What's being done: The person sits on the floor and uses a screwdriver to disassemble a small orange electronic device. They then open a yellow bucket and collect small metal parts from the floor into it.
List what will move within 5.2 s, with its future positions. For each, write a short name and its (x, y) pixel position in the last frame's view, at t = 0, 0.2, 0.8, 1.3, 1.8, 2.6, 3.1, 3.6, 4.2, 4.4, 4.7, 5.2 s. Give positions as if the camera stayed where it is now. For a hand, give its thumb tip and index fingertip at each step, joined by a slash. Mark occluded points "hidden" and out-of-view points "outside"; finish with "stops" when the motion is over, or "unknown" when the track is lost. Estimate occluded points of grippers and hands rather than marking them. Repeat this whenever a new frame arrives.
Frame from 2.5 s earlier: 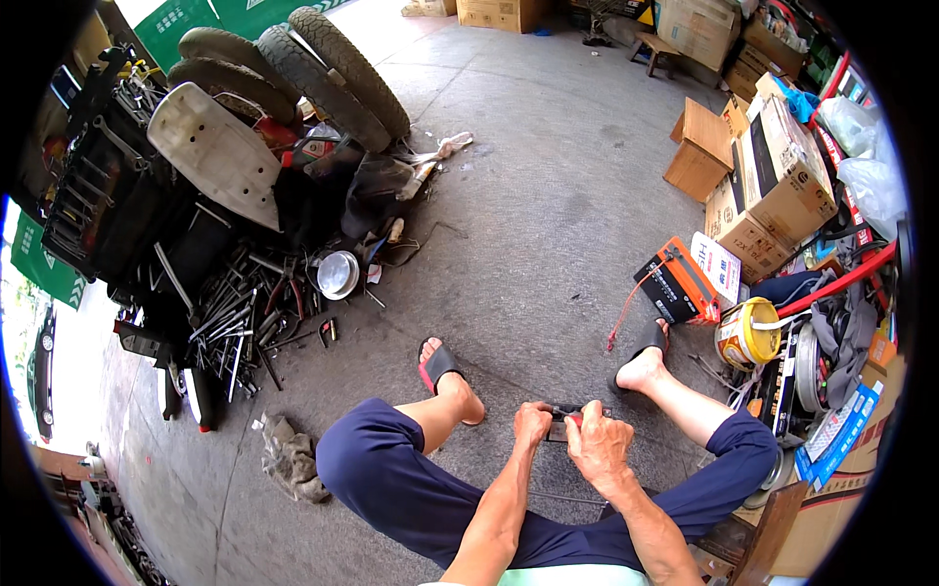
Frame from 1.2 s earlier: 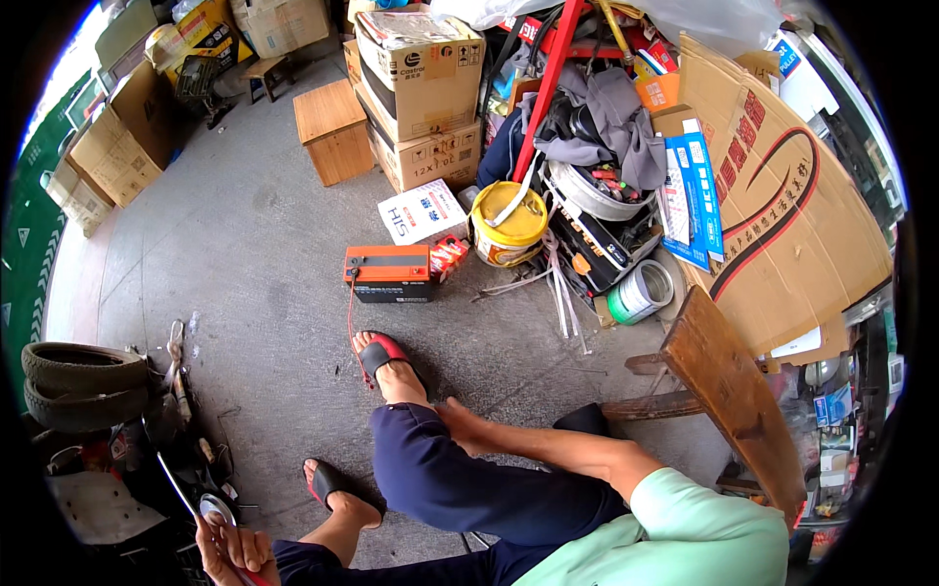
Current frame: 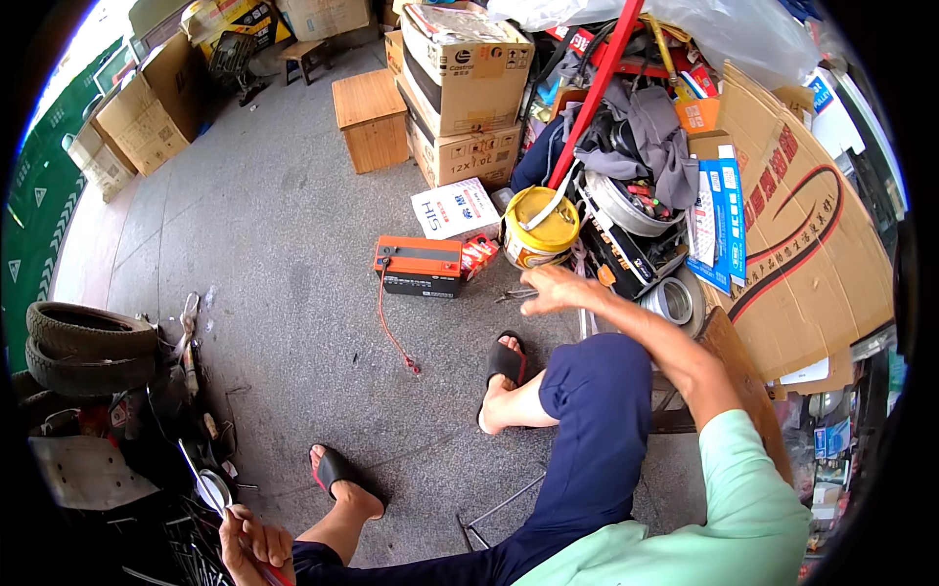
orange and black battery: (420, 265) (420, 265) (414, 267) (431, 333) (442, 364) (416, 397) stops
red-handled screwdriver: (235, 524) (217, 491) (219, 470) (244, 485) (330, 493) (472, 397) (470, 401) (415, 392) (392, 396) (394, 386) (414, 385) hidden
red wire with terminal ends: (386, 324) (386, 324) (386, 324) (424, 399) (435, 429) (432, 415) (442, 430) (442, 433) (444, 431) (444, 431) (448, 436) (441, 448)
left hand: (227, 512)/(246, 520) (228, 508)/(249, 514) (237, 499)/(259, 500) (261, 502)/(282, 506) (309, 480)/(344, 479) (453, 427)/(439, 425) (456, 434)/(446, 437) (442, 436)/(449, 436) (445, 435)/(452, 435) (445, 435)/(452, 435) (446, 435)/(455, 435) (433, 435)/(444, 435)
right hand: (528, 313)/(528, 283) (460, 279)/(455, 238) (428, 288)/(421, 244) (452, 350)/(431, 314) (442, 393)/(428, 353) (491, 407)/(493, 390) (485, 409)/(488, 394) (426, 385)/(431, 384) (350, 348)/(390, 376) (345, 344)/(386, 360) (401, 365)/(424, 349) (387, 359)/(388, 343)

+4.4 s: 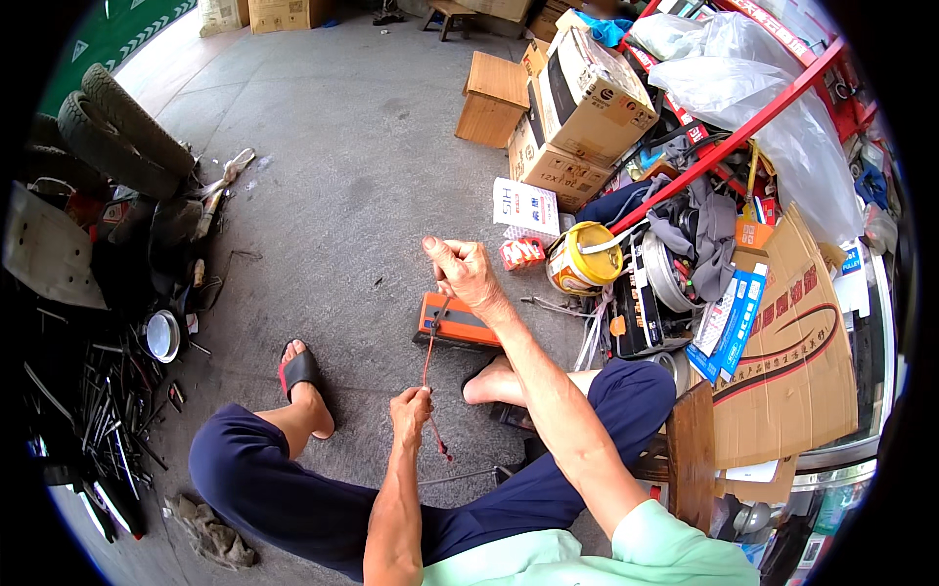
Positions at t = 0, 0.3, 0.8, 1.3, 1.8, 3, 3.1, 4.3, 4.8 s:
left hand: (426, 389)/(430, 393) (428, 388)/(433, 394) (418, 383)/(426, 388) (416, 385)/(423, 389) (417, 381)/(424, 384) (427, 378)/(433, 389) (427, 379)/(434, 391) (428, 386)/(431, 392) (415, 344)/(418, 346)
right hand: (426, 243)/(445, 279) (453, 292)/(478, 288) (444, 280)/(450, 268) (443, 300)/(445, 274) (437, 306)/(430, 281) (462, 288)/(471, 282) (462, 292)/(468, 284) (441, 297)/(454, 285) (449, 298)/(457, 275)

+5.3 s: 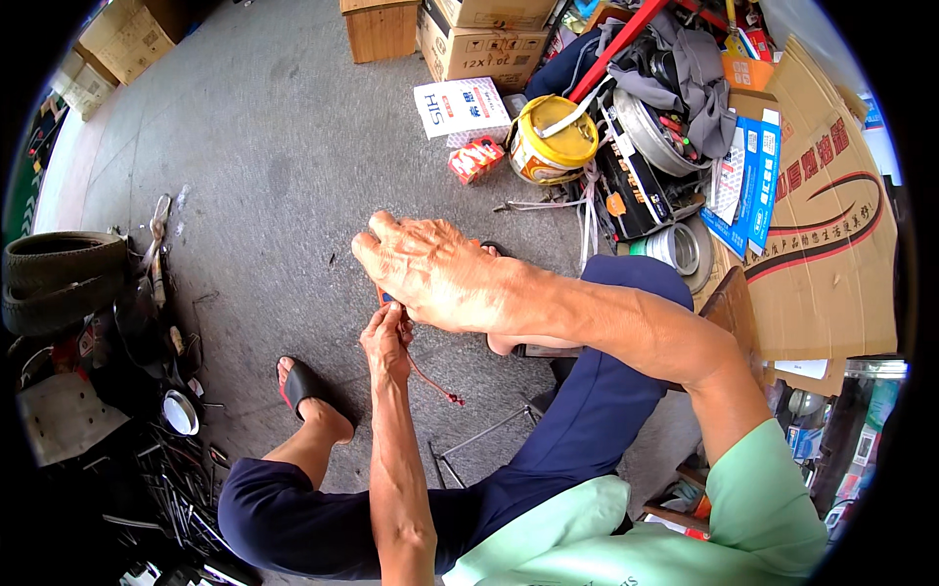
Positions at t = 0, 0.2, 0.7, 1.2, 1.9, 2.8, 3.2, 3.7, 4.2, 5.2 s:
red-handled screwdriver: hidden hidden hidden (456, 285) (465, 368) (452, 371) (442, 362) (419, 280) (420, 281) hidden
red wire with terminal ends: (415, 368) (413, 364) (408, 387) (436, 413) (426, 437) (449, 447) (447, 437) (417, 357) stops
left hand: (395, 305)/(399, 303) (391, 305)/(395, 302) (385, 327)/(382, 316) (402, 362)/(400, 350) (385, 388)/(381, 373) (424, 388)/(420, 370) (419, 382)/(414, 366) (420, 372)/(414, 360) (422, 367)/(418, 358) (424, 367)/(421, 356)
right hand: (385, 278)/(381, 254) (371, 276)/(379, 250) (400, 306)/(406, 277) (449, 300)/(466, 285) (432, 359)/(437, 357) (422, 376)/(422, 365) (419, 362)/(419, 355) (403, 284)/(408, 279) stops

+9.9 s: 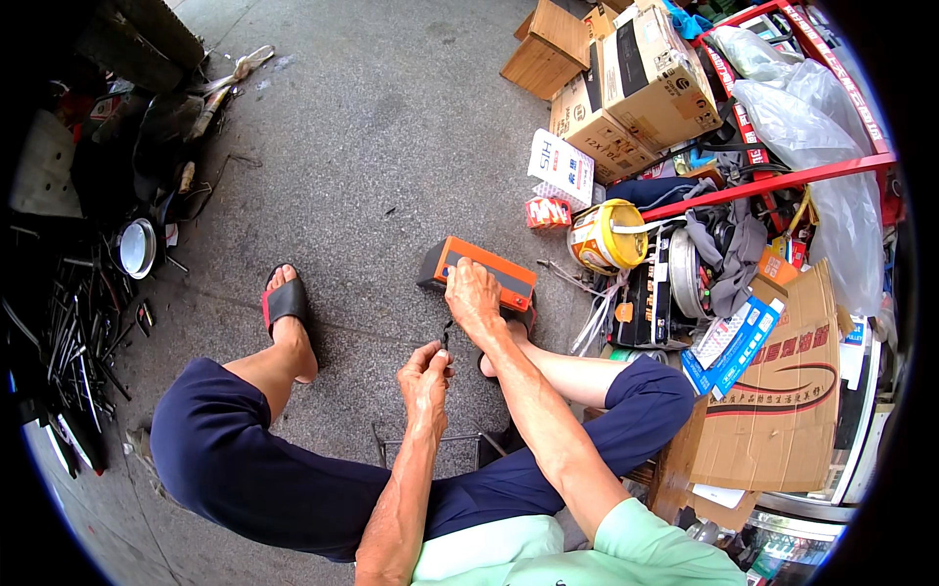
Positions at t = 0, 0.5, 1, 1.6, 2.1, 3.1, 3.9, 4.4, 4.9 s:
red-handled screwdriver: hidden hidden hidden hidden hidden hidden hidden (534, 353) (541, 287)
red wire with terminal ends: (446, 335) hidden hidden (447, 336) (448, 336) (449, 337) (447, 336) (441, 334) (335, 432)
right hand: (450, 270)/(463, 271) (452, 269)/(462, 269) (450, 270)/(461, 270) (451, 275)/(461, 275) (451, 271)/(461, 271) (451, 272)/(460, 268) (450, 270)/(462, 269) (446, 267)/(459, 270) (565, 205)/(549, 225)

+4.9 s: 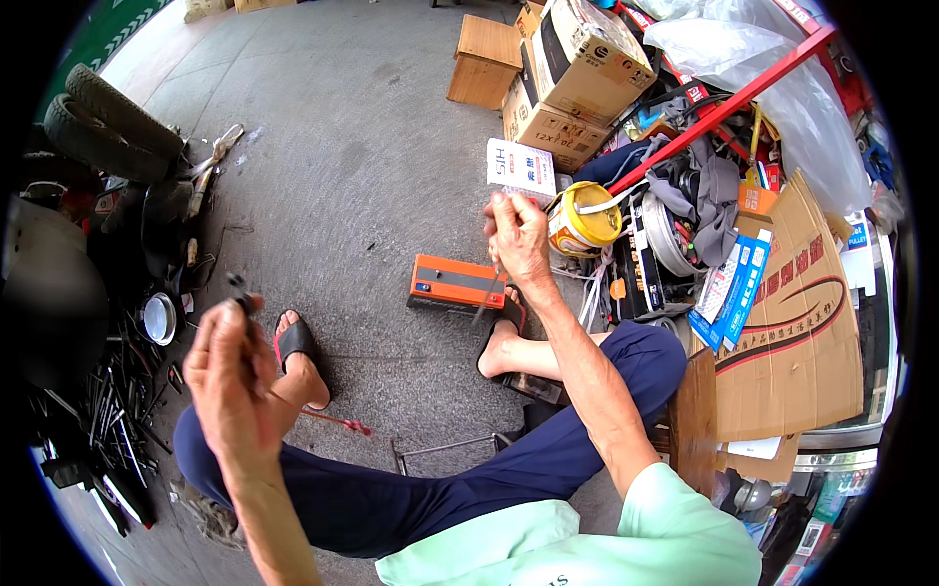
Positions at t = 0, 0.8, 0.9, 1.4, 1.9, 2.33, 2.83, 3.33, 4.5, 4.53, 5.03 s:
red-handled screwdriver: (494, 278) (451, 263) (452, 263) (450, 264) (466, 264) (445, 274) (435, 271) (440, 270) stops
red wire with terminal ends: (304, 409) (224, 352) (227, 351) (226, 349) (229, 350) (236, 344) (240, 328) (249, 321) (244, 232) (250, 220) (254, 222)
left hand: (229, 307)/(253, 300) (152, 248)/(183, 239) (156, 248)/(187, 239) (161, 249)/(187, 240) (167, 249)/(192, 241) (188, 241)/(211, 236) (204, 226)/(226, 224) (253, 220)/(263, 226) (240, 217)/(233, 229) (241, 219)/(233, 230) (242, 225)/(233, 235)
right hand: (495, 199)/(489, 222) (471, 200)/(458, 215) (471, 199)/(458, 214) (468, 199)/(455, 215) (488, 210)/(475, 225) (464, 273)/(474, 254) (429, 245)/(458, 235) (411, 246)/(442, 237) (431, 250)/(454, 235) (433, 250)/(454, 233) (429, 261)/(449, 243)

